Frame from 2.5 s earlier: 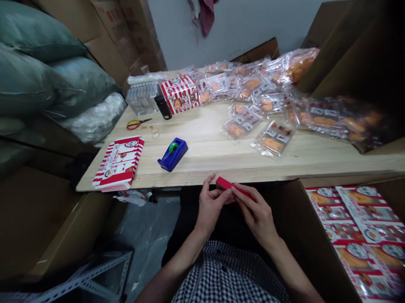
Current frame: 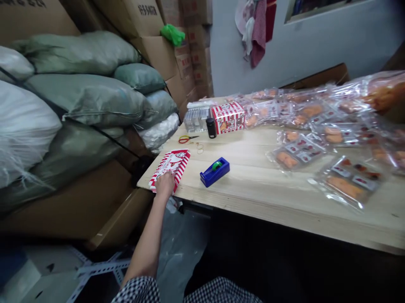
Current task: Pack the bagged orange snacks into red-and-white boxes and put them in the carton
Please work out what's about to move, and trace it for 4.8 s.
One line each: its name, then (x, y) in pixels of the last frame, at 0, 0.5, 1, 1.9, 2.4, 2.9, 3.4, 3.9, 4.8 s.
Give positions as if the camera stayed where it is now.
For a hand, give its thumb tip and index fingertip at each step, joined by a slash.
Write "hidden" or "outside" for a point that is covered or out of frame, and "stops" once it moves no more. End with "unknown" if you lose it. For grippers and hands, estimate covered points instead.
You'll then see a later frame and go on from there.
flat red-and-white striped box: (171, 168) (162, 157) (157, 148) (270, 262) (257, 244) (269, 245) (277, 232) (272, 255) (278, 263)
left hand: (174, 173)/(170, 174) (160, 172)/(160, 167) (157, 175)/(159, 170) (255, 243)/(254, 244) (270, 232)/(268, 234) (235, 230)/(232, 216) (265, 247)/(265, 238) (256, 248)/(257, 239) (248, 219)/(249, 217)

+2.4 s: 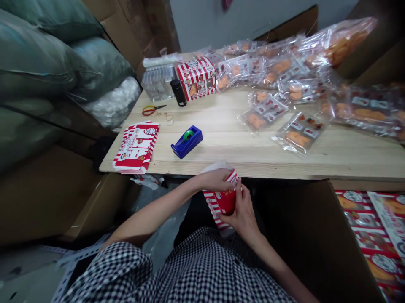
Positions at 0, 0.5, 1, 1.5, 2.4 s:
flat red-and-white striped box: (221, 199) (234, 195) (239, 186) (232, 202) (230, 208)
left hand: (236, 186)/(235, 188) (208, 191)/(205, 180) (232, 198)/(232, 192) (224, 201)/(226, 193) (218, 180)/(219, 178)
right hand: (220, 210)/(241, 179) (239, 199)/(242, 186) (241, 197)/(248, 180) (242, 201)/(240, 192) (252, 188)/(246, 179)

